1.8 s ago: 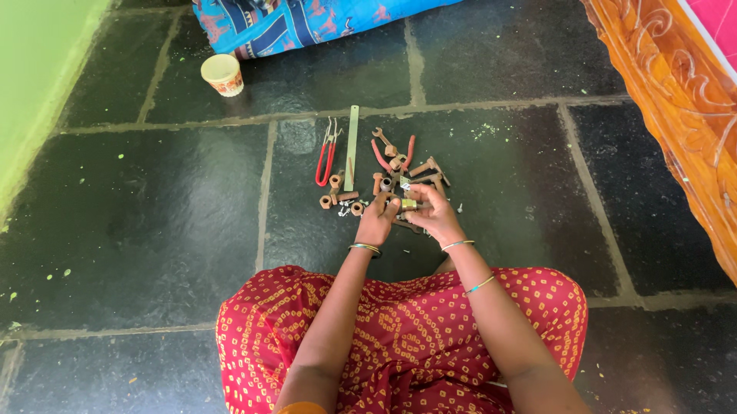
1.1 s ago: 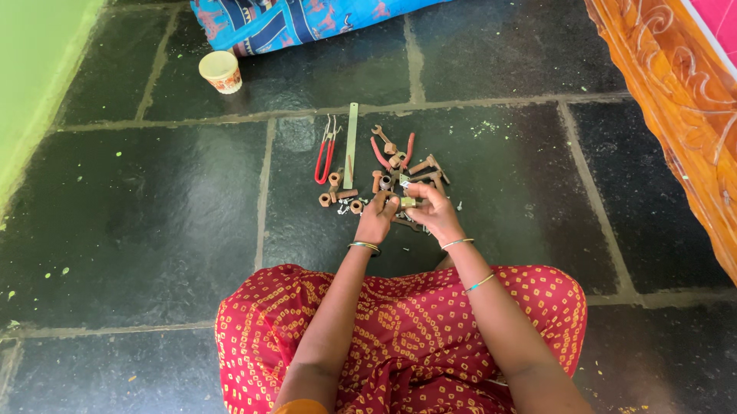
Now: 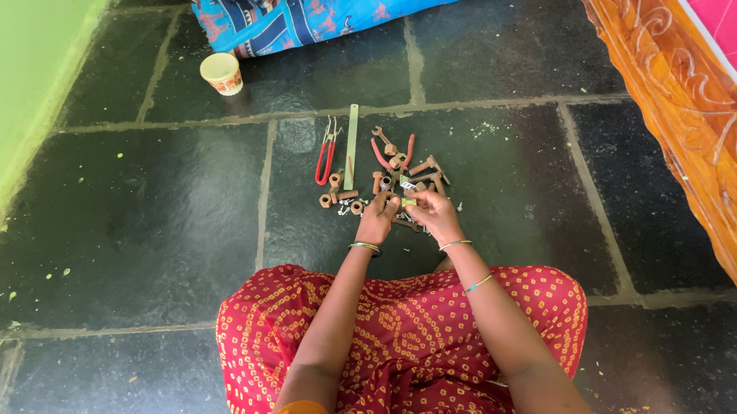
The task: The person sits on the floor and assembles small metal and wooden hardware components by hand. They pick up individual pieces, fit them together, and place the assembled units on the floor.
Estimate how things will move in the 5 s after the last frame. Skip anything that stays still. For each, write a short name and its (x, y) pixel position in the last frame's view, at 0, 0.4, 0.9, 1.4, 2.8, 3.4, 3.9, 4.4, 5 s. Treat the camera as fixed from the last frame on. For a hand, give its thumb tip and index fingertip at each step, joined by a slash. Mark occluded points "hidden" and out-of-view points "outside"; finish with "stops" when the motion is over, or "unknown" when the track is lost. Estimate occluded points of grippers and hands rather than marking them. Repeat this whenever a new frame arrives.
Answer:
left hand: (395, 199)/(396, 202) (395, 200)/(397, 202) (406, 208)/(402, 209) (401, 217)/(398, 223) (403, 216)/(401, 210) (410, 217)/(396, 208) (410, 223)/(397, 192) (405, 217)/(398, 204) (406, 219)/(396, 201)
right hand: (408, 210)/(408, 195) (405, 207)/(404, 200) (409, 208)/(409, 202) (415, 212)/(412, 213) stops

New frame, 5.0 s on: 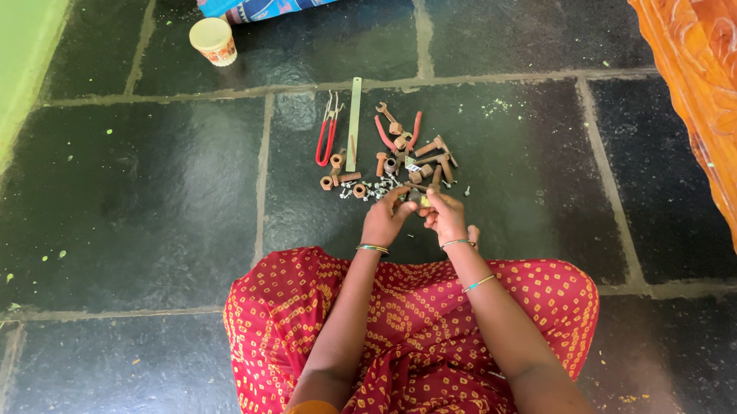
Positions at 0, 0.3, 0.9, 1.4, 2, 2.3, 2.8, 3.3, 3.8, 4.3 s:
left hand: (414, 208)/(405, 189) (416, 205)/(407, 188) (413, 207)/(405, 191) (416, 213)/(412, 187) (417, 209)/(410, 191) (421, 213)/(412, 188) (417, 222)/(403, 179) (408, 199)/(406, 193) (427, 217)/(414, 189) (415, 209)/(409, 195)

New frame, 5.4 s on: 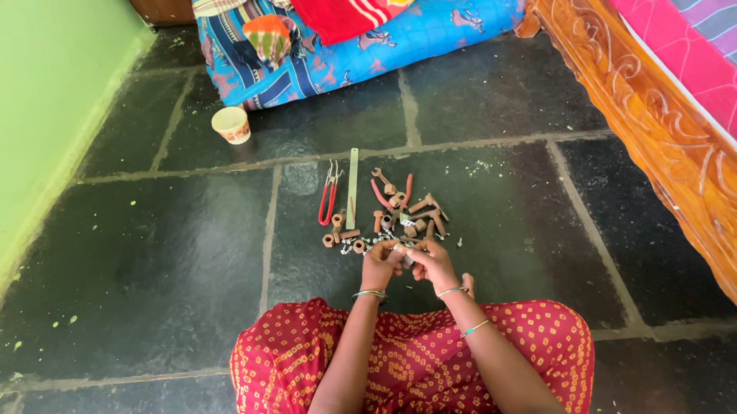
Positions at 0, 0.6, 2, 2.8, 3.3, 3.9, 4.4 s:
brass and steel threaded fitting: (403, 255) (409, 260) hidden (398, 258) (400, 258) (469, 211) (471, 193)
left hand: (398, 250)/(397, 244) (401, 261)/(403, 250) (443, 289)/(446, 274) (393, 259)/(394, 259) (392, 260)/(393, 254) (399, 270)/(396, 265) (402, 273)/(398, 268)
right hand: (410, 250)/(413, 254) (415, 250)/(414, 257) (404, 264)/(407, 248) (404, 259)/(407, 253) (398, 266)/(400, 254) (463, 214)/(465, 208) (464, 203)/(481, 180)

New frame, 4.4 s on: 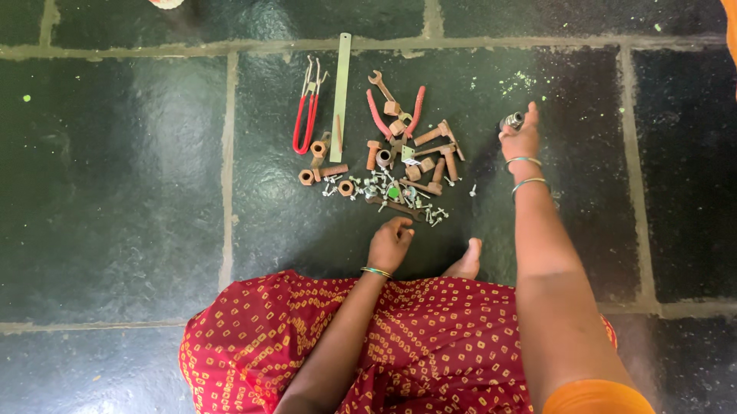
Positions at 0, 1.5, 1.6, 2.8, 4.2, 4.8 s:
rusty bolt with nut and side handle: (446, 151) (442, 164) (446, 170) (410, 211) (413, 222) (389, 223)
left hand: (411, 231)/(407, 222) (417, 237)/(411, 227) (417, 233)/(412, 225) (413, 226)/(400, 223) (420, 241)/(407, 224) (389, 229)/(374, 225)
right hand: (501, 132)/(531, 101) (443, 175)/(447, 184) (454, 170)/(454, 180) (445, 196)/(421, 209) (439, 199)/(415, 216) (435, 222)/(408, 247)

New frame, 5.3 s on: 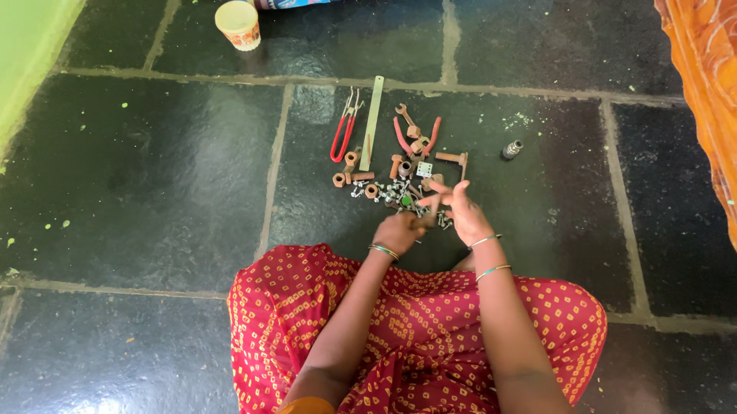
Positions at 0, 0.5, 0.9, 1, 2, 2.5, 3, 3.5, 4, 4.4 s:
rusty bolt with nut and side handle: (426, 216) (425, 201) (421, 211) (410, 212) (420, 202) (407, 211) (402, 207) (425, 192) (405, 214) (409, 189)
left hand: (424, 232)/(413, 227) (425, 217)/(418, 213) (416, 222)/(408, 219) (402, 217)/(399, 216) (422, 215)/(411, 208) (399, 216)/(399, 210) (388, 211)/(385, 211) (415, 200)/(420, 213) (401, 221)/(390, 221) (410, 204)/(402, 202)
right hand: (467, 182)/(425, 199) (454, 187)/(436, 193) (455, 188)/(417, 203) (444, 193)/(410, 215) (449, 185)/(423, 203) (447, 189)/(413, 198) (418, 217)/(413, 214) (441, 195)/(438, 201) (434, 201)/(415, 197) (448, 187)/(421, 207)

